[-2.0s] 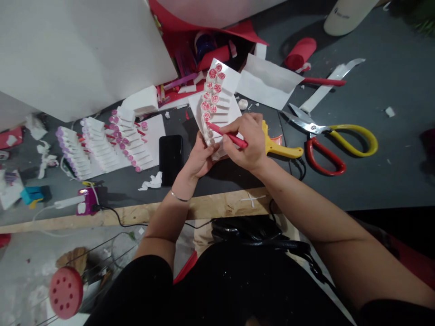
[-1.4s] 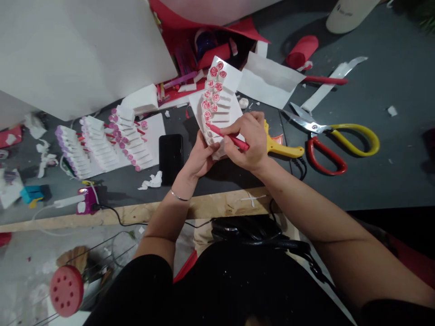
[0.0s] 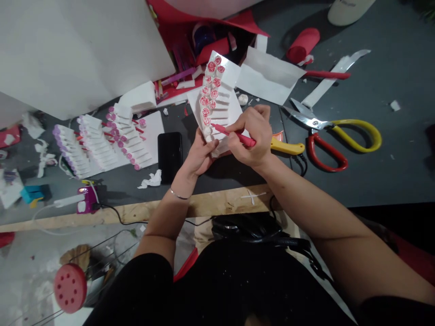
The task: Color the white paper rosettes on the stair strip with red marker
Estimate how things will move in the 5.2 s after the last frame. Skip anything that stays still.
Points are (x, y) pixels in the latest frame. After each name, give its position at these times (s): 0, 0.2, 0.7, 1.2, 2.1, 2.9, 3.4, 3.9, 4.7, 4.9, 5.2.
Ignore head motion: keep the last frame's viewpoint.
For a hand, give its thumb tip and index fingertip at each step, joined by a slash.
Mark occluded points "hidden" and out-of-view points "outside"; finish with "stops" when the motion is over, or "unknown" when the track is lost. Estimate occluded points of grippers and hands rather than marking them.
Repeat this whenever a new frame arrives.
right hand: (224, 133)/(222, 135) (224, 132)/(222, 134) (225, 133)/(222, 135) (226, 136)/(222, 138) (233, 132)/(229, 135) (237, 130)/(231, 134) (237, 134)/(232, 138) (234, 138)/(230, 144) (233, 139)/(229, 144) (233, 139)/(229, 143) (233, 135)/(228, 140)

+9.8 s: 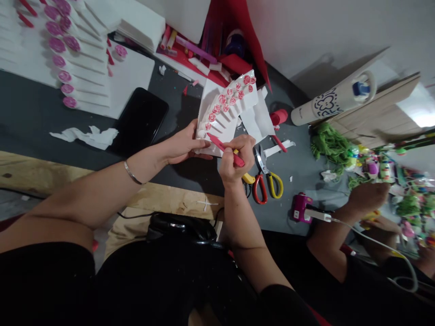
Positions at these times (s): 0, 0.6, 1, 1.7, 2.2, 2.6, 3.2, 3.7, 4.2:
right hand: (229, 147)/(223, 151) (229, 148)/(223, 150) (232, 147)/(225, 148) (228, 147)/(222, 147) (228, 146)/(222, 146) (228, 146)/(222, 145) (220, 148)/(219, 147) (223, 147)/(220, 147) (229, 147)/(223, 149)

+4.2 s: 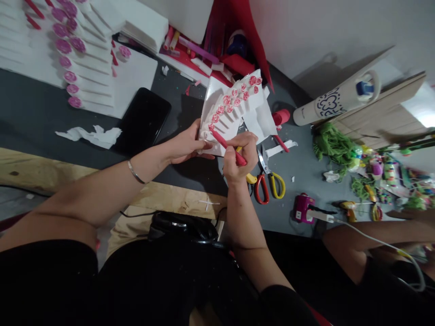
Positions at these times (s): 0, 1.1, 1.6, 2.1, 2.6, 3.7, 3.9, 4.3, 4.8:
right hand: (231, 146)/(226, 148) (222, 141)/(219, 146) (220, 140)/(217, 141) (223, 141)/(220, 149) (222, 141)/(218, 145) (225, 138)/(221, 144) (223, 140)/(221, 150) (220, 138)/(219, 148) (218, 137)/(216, 144)

